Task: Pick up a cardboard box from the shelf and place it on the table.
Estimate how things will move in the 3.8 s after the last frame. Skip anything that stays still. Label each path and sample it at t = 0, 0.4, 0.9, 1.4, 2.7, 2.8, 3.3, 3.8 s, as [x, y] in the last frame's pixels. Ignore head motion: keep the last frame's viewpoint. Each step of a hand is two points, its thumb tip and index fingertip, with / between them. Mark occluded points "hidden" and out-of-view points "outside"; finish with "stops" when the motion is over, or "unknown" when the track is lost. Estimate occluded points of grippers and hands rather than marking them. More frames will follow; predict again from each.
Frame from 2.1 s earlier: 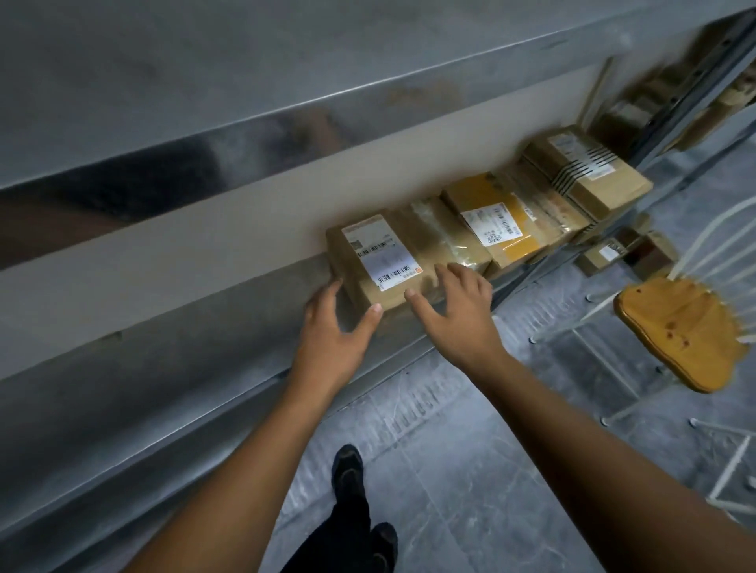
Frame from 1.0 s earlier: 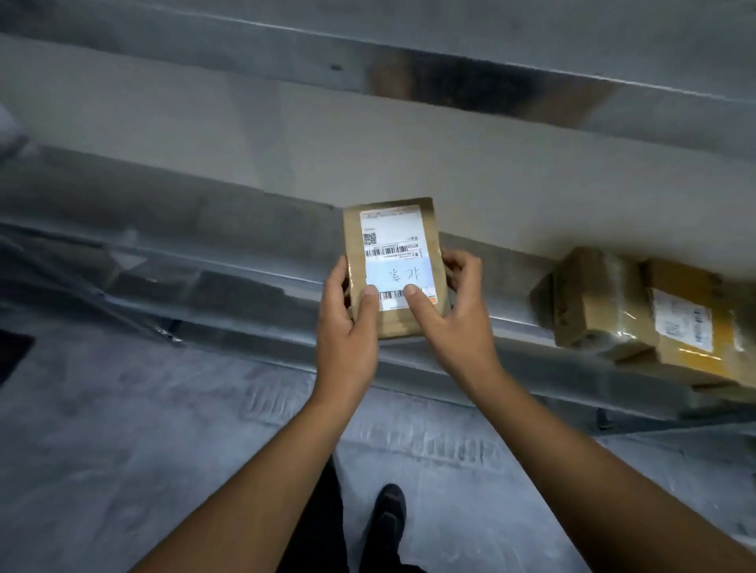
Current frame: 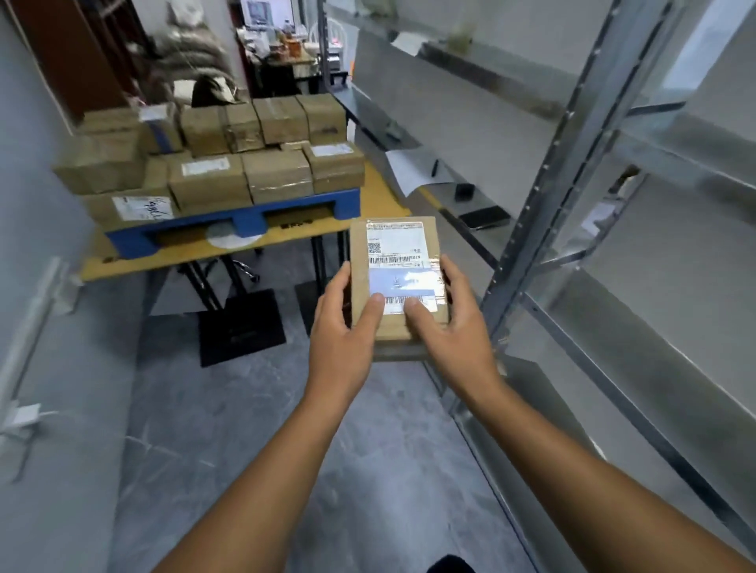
cardboard box with white and blue label: [397, 278] [302, 208] [225, 158] [162, 138] stops
left hand: [378, 294]/[348, 258] [288, 217]/[263, 197] [215, 161]/[188, 155] [149, 143]/[130, 133] [125, 126]/[126, 135] [125, 127]/[125, 134] [211, 120]/[214, 114] [411, 237]/[428, 221]
right hand: [409, 298]/[438, 252] [313, 216]/[331, 185] [235, 164]/[249, 140] [167, 141]/[181, 125] [154, 129]/[179, 123] [156, 128]/[180, 124] [233, 143]/[261, 140] [434, 258]/[475, 265]

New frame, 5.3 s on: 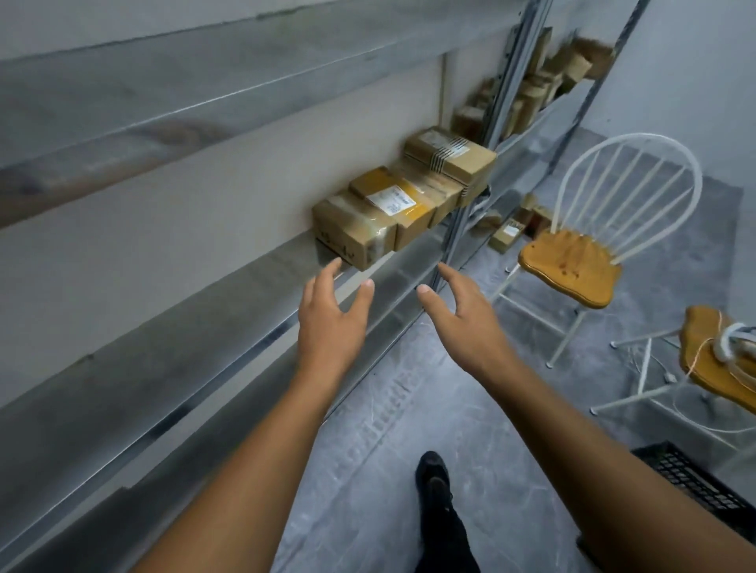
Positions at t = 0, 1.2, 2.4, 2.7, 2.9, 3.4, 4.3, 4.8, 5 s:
cardboard box with clear tape: [353, 229] [339, 244] hidden hidden hidden hidden hidden hidden hidden
left hand: [365, 277]/[342, 254] [345, 258]/[297, 264] unknown
right hand: [422, 284]/[439, 258] [362, 229]/[358, 212] unknown

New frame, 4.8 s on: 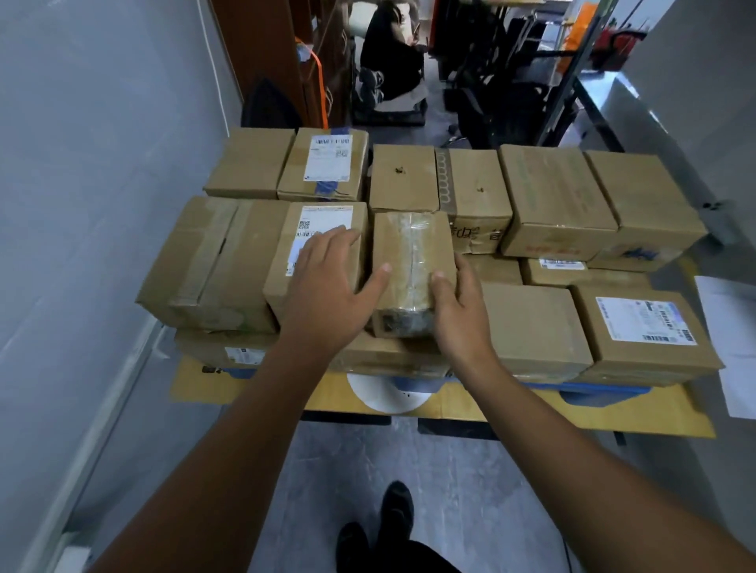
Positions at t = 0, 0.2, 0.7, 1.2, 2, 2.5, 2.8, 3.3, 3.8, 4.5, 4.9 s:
left hand: [383, 266]/[353, 236] [382, 277]/[351, 254] [423, 289]/[404, 254] outside unknown
right hand: [440, 270]/[447, 249] [429, 269]/[435, 250] [481, 287]/[503, 267] outside unknown

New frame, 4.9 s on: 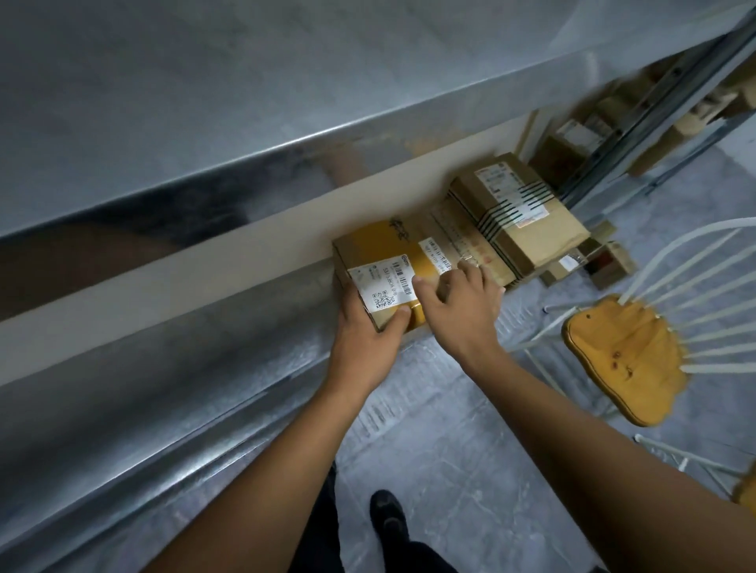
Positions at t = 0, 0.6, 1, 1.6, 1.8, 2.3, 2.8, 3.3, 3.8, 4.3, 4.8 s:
cardboard box with yellow tape: [384, 272] [260, 376] outside hidden hidden hidden hidden hidden hidden hidden hidden
left hand: [405, 307]/[365, 269] [246, 440]/[179, 414] outside unknown
right hand: [418, 277]/[433, 298] [282, 417]/[322, 383] outside unknown

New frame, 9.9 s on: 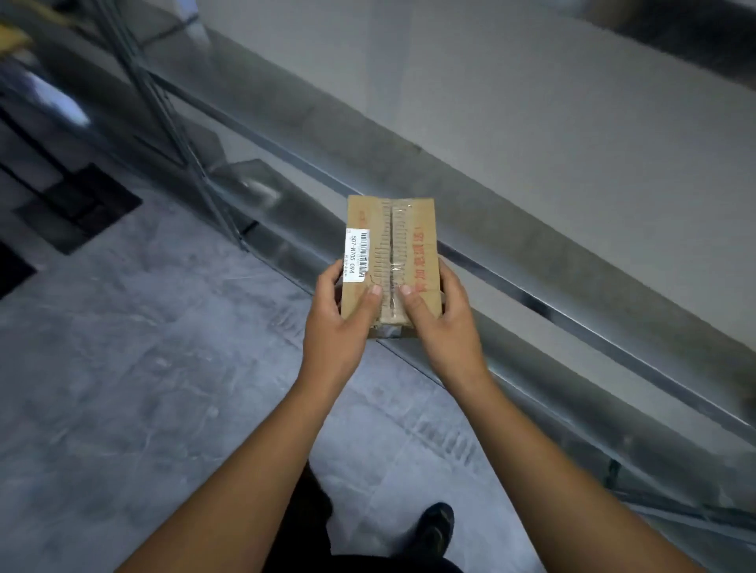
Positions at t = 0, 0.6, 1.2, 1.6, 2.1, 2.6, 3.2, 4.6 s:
cardboard box with red print: [392, 261] outside outside outside outside outside outside hidden
left hand: [375, 286]/[354, 258] outside outside outside outside outside outside outside/[7, 47]
right hand: [402, 282]/[424, 251] outside outside outside outside outside outside [11, 104]/[73, 113]

